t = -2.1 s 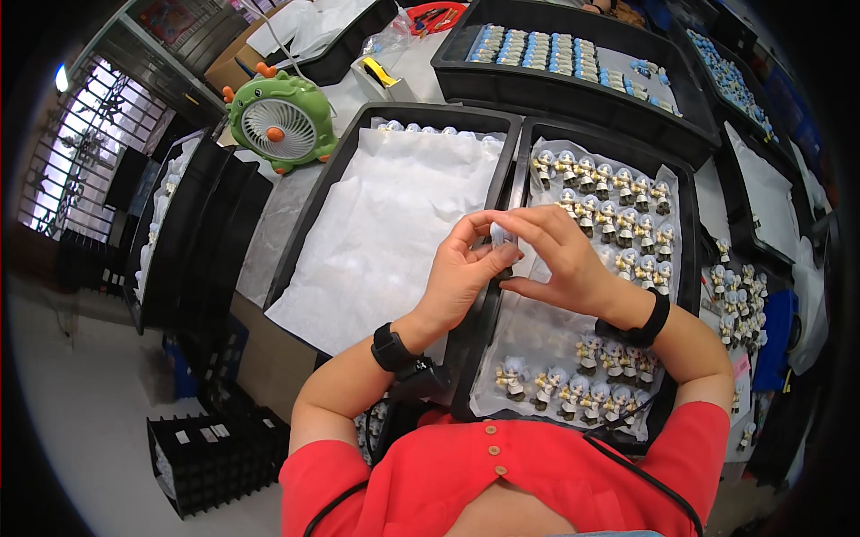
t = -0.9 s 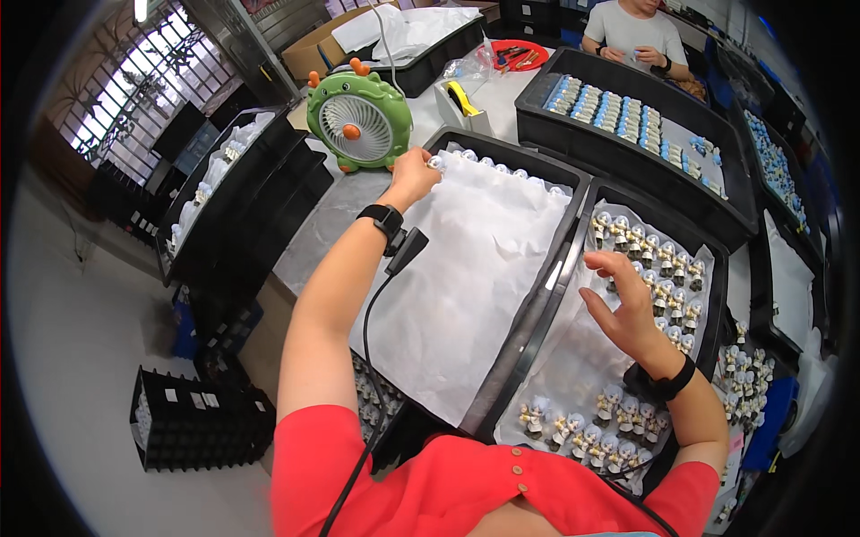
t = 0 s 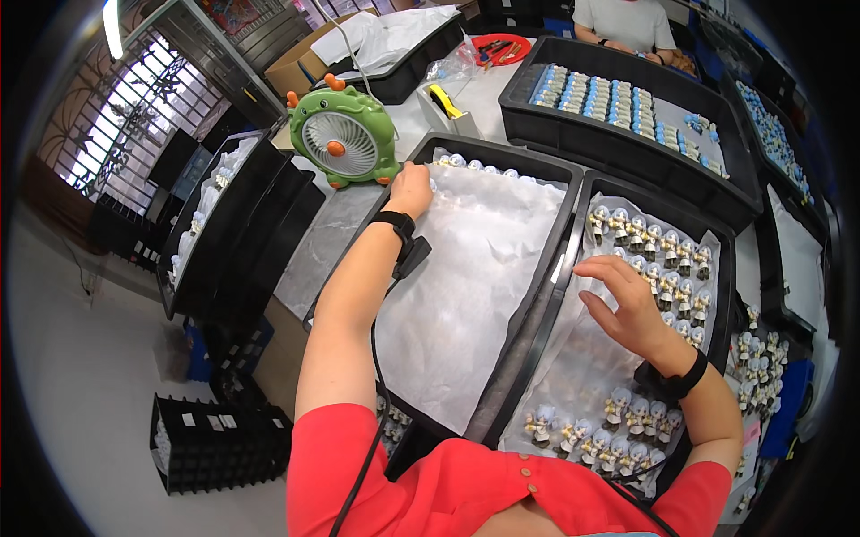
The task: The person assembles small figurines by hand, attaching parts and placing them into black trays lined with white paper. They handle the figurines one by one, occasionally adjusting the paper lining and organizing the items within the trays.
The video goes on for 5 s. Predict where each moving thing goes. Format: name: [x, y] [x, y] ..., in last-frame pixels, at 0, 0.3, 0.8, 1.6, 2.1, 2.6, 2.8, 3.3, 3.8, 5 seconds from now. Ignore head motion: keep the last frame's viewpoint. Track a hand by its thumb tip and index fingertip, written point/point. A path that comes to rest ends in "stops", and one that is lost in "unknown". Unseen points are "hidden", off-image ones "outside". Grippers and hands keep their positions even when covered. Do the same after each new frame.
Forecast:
white paper lining sheet: [460, 295] [460, 295] [460, 295] [455, 296] [455, 298] [461, 304] [459, 304] [435, 309] [433, 308] [427, 306]
left hand: [422, 188]/[420, 180] [420, 192]/[418, 184] [398, 232]/[395, 220] [375, 341]/[371, 326] [399, 289]/[394, 269] [463, 235]/[447, 212] [455, 238]/[441, 211] [374, 275]/[372, 265] [363, 283]/[369, 281] [351, 291]/[355, 290]
right hand: [588, 294]/[583, 270] [587, 295]/[583, 274] [593, 297]/[587, 282] [564, 329]/[558, 319] [497, 395]/[490, 367] [509, 260]/[505, 240] [468, 195]/[468, 182] [445, 191]/[442, 176] [449, 182]/[446, 169] [454, 181]/[453, 163]

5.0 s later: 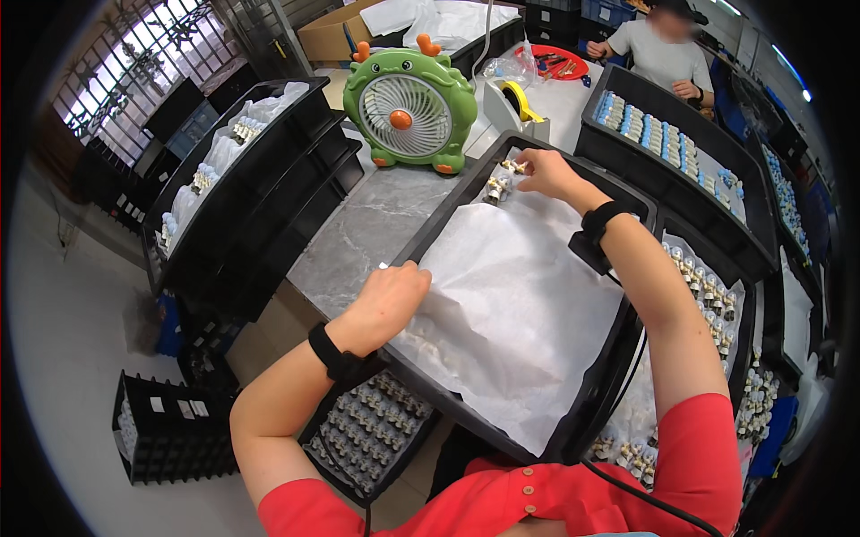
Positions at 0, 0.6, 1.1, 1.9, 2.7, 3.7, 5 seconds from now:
white paper lining sheet: [508, 320] [515, 317] [515, 317] [519, 315] [526, 312] [622, 316] [622, 316]
white-haired figurine with gold trim: hidden hidden hidden hidden hidden [704, 327] [689, 340]
left hand: [407, 290]/[411, 289] [439, 353]/[453, 318] [487, 398]/[479, 375] [553, 426]/[548, 399] [512, 308]/[506, 264] [675, 340]/[665, 284] [667, 338]/[665, 308]
right hand: [522, 186]/[521, 167] [576, 238]/[573, 227] [590, 260]/[593, 254] [605, 249]/[601, 246] [627, 249]/[622, 229] [673, 342]/[688, 285] [652, 362]/[684, 307]

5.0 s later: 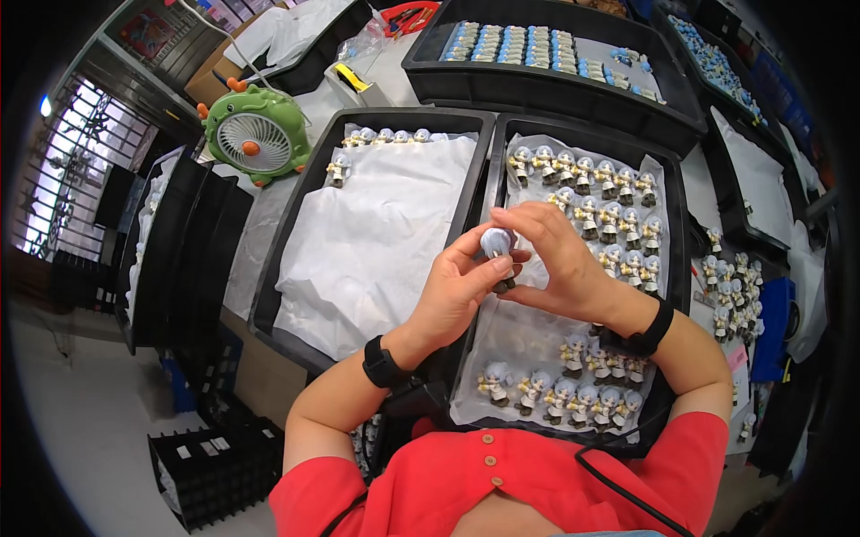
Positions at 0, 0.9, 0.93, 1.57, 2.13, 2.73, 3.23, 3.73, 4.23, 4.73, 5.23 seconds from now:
white-haired figurine with gold trim: [499, 255] [503, 248] [503, 249] [505, 244] [452, 192] [358, 171] [355, 172] stops
white-haired figurine with gold trim: [563, 205] [563, 205] [563, 205] [563, 205] [563, 205] [563, 205] [561, 206] [538, 197] [517, 237] [516, 233] [510, 249]
left hand: [503, 256]/[510, 221] [491, 242]/[514, 213] [491, 242]/[514, 212] [496, 245]/[509, 205] [444, 192]/[442, 164] [361, 173]/[350, 161] [353, 173]/[344, 159] [499, 243]/[495, 182] [518, 248]/[509, 199] [500, 236]/[499, 212] [520, 252]/[521, 227]
right hand: [511, 286]/[499, 216] [512, 292]/[505, 212] [512, 292]/[505, 211] [515, 286]/[510, 207] [527, 268]/[524, 192] [544, 228]/[545, 163] [566, 210]/[564, 171] [540, 233]/[536, 161] [522, 275]/[520, 184] [518, 276]/[522, 185] [516, 281]/[503, 211]

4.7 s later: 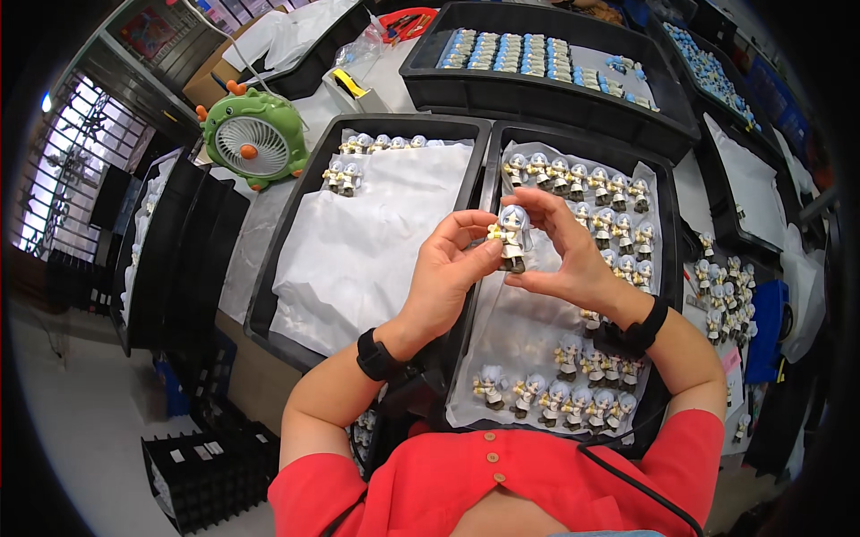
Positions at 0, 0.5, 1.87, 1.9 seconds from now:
white-haired figurine with gold trim: [511, 238] [505, 254] [499, 233] [491, 223]
left hand: [495, 241]/[494, 218] [515, 257]/[515, 232] [491, 227]/[496, 196] [487, 222]/[490, 192]
right hand: [512, 280]/[517, 191] [510, 285]/[498, 216] [519, 276]/[515, 202] [520, 273]/[517, 198]

